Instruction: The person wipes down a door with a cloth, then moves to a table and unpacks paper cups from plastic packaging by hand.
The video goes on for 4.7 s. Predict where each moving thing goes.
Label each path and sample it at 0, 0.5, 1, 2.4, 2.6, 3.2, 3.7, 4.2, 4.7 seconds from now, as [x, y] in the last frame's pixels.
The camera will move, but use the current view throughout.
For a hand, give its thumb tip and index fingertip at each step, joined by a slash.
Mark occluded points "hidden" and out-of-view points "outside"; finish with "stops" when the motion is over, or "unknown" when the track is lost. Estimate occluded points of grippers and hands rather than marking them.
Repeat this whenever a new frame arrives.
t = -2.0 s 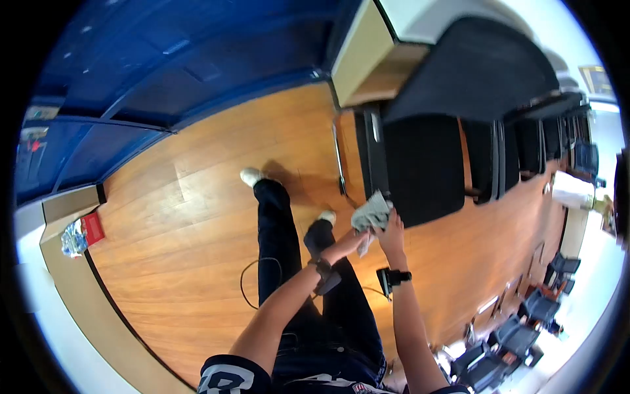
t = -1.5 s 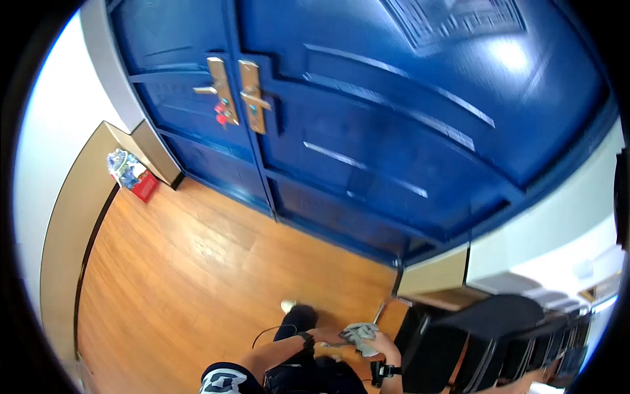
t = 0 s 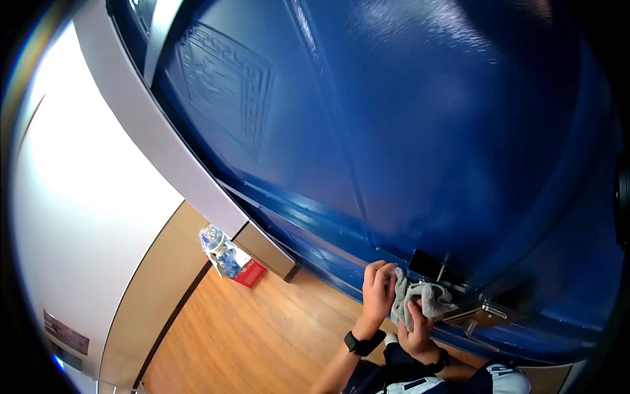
grey cloth: [417, 298] [390, 273] [350, 280] hidden hidden hidden hidden hidden hidden
left hand: [395, 273]/[393, 262] [369, 252]/[372, 241] [336, 265]/[340, 259] unknown
right hand: [402, 318]/[407, 303] [369, 285]/[372, 260] [342, 295]/[337, 275] unknown

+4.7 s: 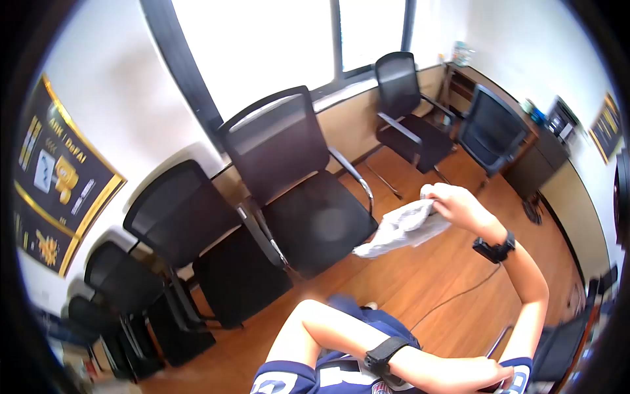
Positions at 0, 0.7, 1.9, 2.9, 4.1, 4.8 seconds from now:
grey cloth: [406, 228] [488, 143] [518, 122] [524, 102] [483, 83] [485, 76]
loose, torn blue-and-white cup bag: hidden hidden hidden [500, 55] [480, 38] [480, 35]
left hand: outside/[497, 390] [538, 156]/[540, 157] [518, 124]/[517, 121] [521, 104]/[518, 103] [460, 52]/[452, 54] [458, 51]/[455, 50]
right hand: [433, 205]/[430, 200] [505, 138]/[503, 135] [523, 130]/[518, 125] [525, 106]/[527, 103] [481, 85]/[481, 83] [470, 55]/[469, 58]

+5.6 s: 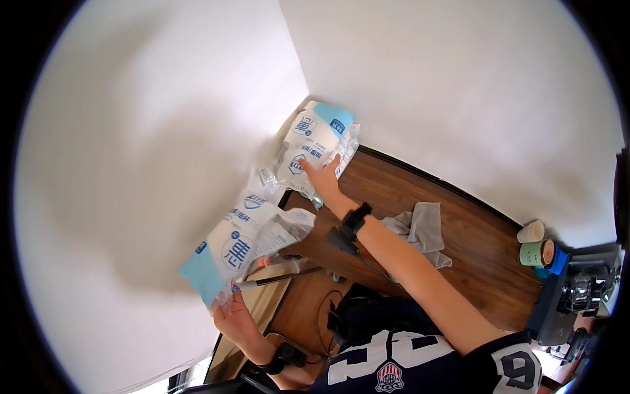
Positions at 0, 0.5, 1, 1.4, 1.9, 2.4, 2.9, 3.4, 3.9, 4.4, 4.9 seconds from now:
grey cloth: [418, 234] [418, 234] [418, 234] [418, 234] [418, 234] [418, 234] [399, 219] [360, 217] [356, 212] stops
loose, torn blue-and-white cup bag: [239, 241] [251, 249] [257, 269] [372, 218] [461, 237] [472, 260] [471, 255] stops
compact blue-and-white cup bag: [315, 143] [311, 136] [353, 153] [471, 244] [477, 278] [494, 271] stops
full white pack of cups: [315, 155] [315, 155] [315, 155] [315, 155] [315, 155] [315, 155] [315, 155] [315, 155] [290, 138] [267, 160] [297, 149]
full white pack of cups: [326, 159] [326, 159] [326, 159] [326, 159] [326, 159] [326, 159] [326, 159] [326, 159] [326, 159] [304, 140] [362, 164]
left hand: [212, 301]/[212, 283] [218, 303]/[219, 288] [237, 303]/[237, 289] [308, 251]/[312, 238] [416, 249]/[416, 236] [451, 303]/[446, 299] [392, 253]/[394, 234] [333, 245]/[337, 227] [275, 151]/[271, 156] [237, 183]/[246, 180] [266, 166]/[272, 164]
right hand: [299, 162]/[333, 154] [307, 145]/[307, 144] [377, 175]/[365, 160] [477, 277]/[473, 258] [474, 305]/[479, 289] [497, 293]/[511, 279] [458, 293]/[461, 274] [406, 258]/[411, 236] [307, 185]/[321, 173] [295, 160]/[314, 166] [370, 179]/[375, 178]

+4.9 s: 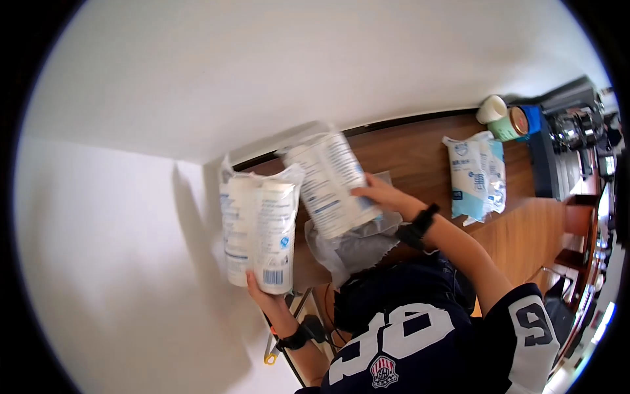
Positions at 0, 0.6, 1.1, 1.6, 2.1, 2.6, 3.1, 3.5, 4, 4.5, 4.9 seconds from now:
grey cloth: [354, 248] [354, 248] [354, 248] [362, 225] [342, 235] [373, 254] stops
loose, torn blue-and-white cup bag: [469, 177] [469, 177] [469, 177] [474, 177] [492, 166] [444, 192] [344, 240] [378, 215] [401, 247] [409, 207] [449, 206]
full white pack of cups: [260, 229] [406, 170] [427, 162] [427, 162] [427, 162] [427, 162] [427, 162] [427, 162] [427, 162] [427, 162] hidden
full white pack of cups: [330, 182] [481, 192] [457, 166] stops
stack of white paper cups: hidden hidden hidden hidden hidden hidden [341, 233] [404, 218] [434, 258] [431, 213] [471, 207]
left hand: [249, 269]/[247, 255] [385, 191]/[360, 189] [431, 222]/[426, 217] [384, 231]/[365, 214] [374, 221]/[358, 203] [424, 217]/[438, 196] [333, 277]/[340, 245] [398, 260]/[381, 222] [404, 268]/[403, 225] [398, 232]/[386, 195] [430, 222]/[426, 187]
right hand: [352, 192]/[349, 181] [490, 210]/[490, 202] [478, 182]/[482, 170] [493, 208]/[494, 196] [511, 188]/[509, 184] [515, 271]/[514, 246] [467, 209]/[476, 183] [463, 256]/[459, 220] [489, 253]/[488, 220] [487, 243]/[483, 228] [516, 242]/[520, 237]

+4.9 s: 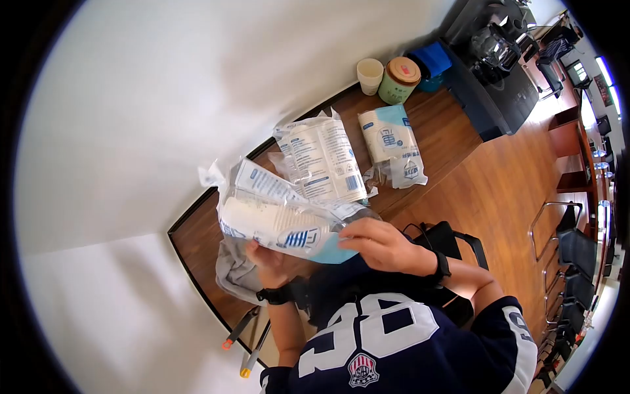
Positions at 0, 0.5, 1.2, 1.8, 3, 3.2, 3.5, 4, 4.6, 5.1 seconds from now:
loose, torn blue-and-white cup bag: [283, 219] [280, 247] [258, 225] [247, 227] [218, 236] [224, 230] [249, 210] [274, 188] [259, 205] [248, 209]
stack of white paper cups: [276, 221] [296, 247] [274, 225] [277, 233] [269, 220] [279, 217] [312, 209] [316, 217] [321, 228] [323, 217]
left hand: [250, 243]/[255, 209] [245, 262]/[250, 227] [256, 251]/[257, 224] [255, 245]/[256, 224] [228, 252]/[225, 235] [225, 248]/[225, 231] [236, 218]/[245, 208] [259, 189]/[273, 182] [245, 210]/[257, 195] [237, 222]/[242, 202]
right hand: [355, 241]/[346, 237] [328, 230]/[324, 219] [291, 248]/[281, 215] [291, 249]/[292, 216] [293, 236]/[280, 198] [304, 231]/[294, 193] [332, 229]/[329, 188] unknown

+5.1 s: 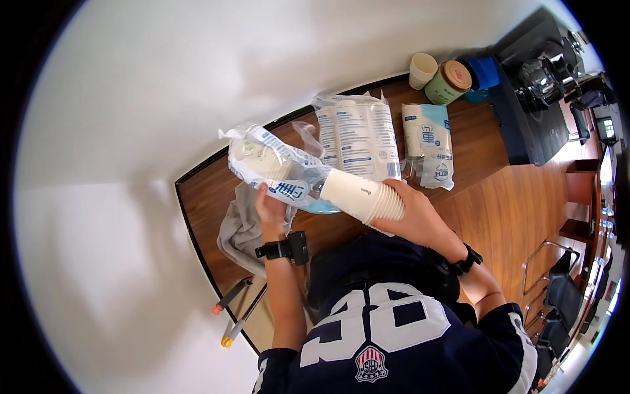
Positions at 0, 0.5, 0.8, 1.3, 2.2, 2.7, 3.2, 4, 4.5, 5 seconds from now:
loose, torn blue-and-white cup bag: [276, 172] [282, 168] [287, 151] stops
stack of white paper cups: [362, 197] [355, 185] [362, 184] [345, 188] [353, 176] [368, 174] [374, 200] [388, 203] [395, 217] [408, 206]
left hand: [260, 184]/[269, 164] [267, 184]/[275, 167] [273, 161]/[284, 154] [319, 198]/[321, 183] [365, 189]/[340, 167] [375, 197]/[351, 167] [360, 214]/[339, 165] [377, 213]/[363, 192] [389, 227]/[374, 218] [402, 218]/[386, 205]
right hand: [377, 223]/[387, 184] [370, 210]/[382, 168] [376, 211]/[386, 168] [362, 216]/[375, 166] [383, 214]/[395, 171] [389, 212]/[400, 165] [395, 225]/[395, 178] [457, 167]/[465, 157] [430, 183]/[430, 158] [434, 165]/[430, 143]

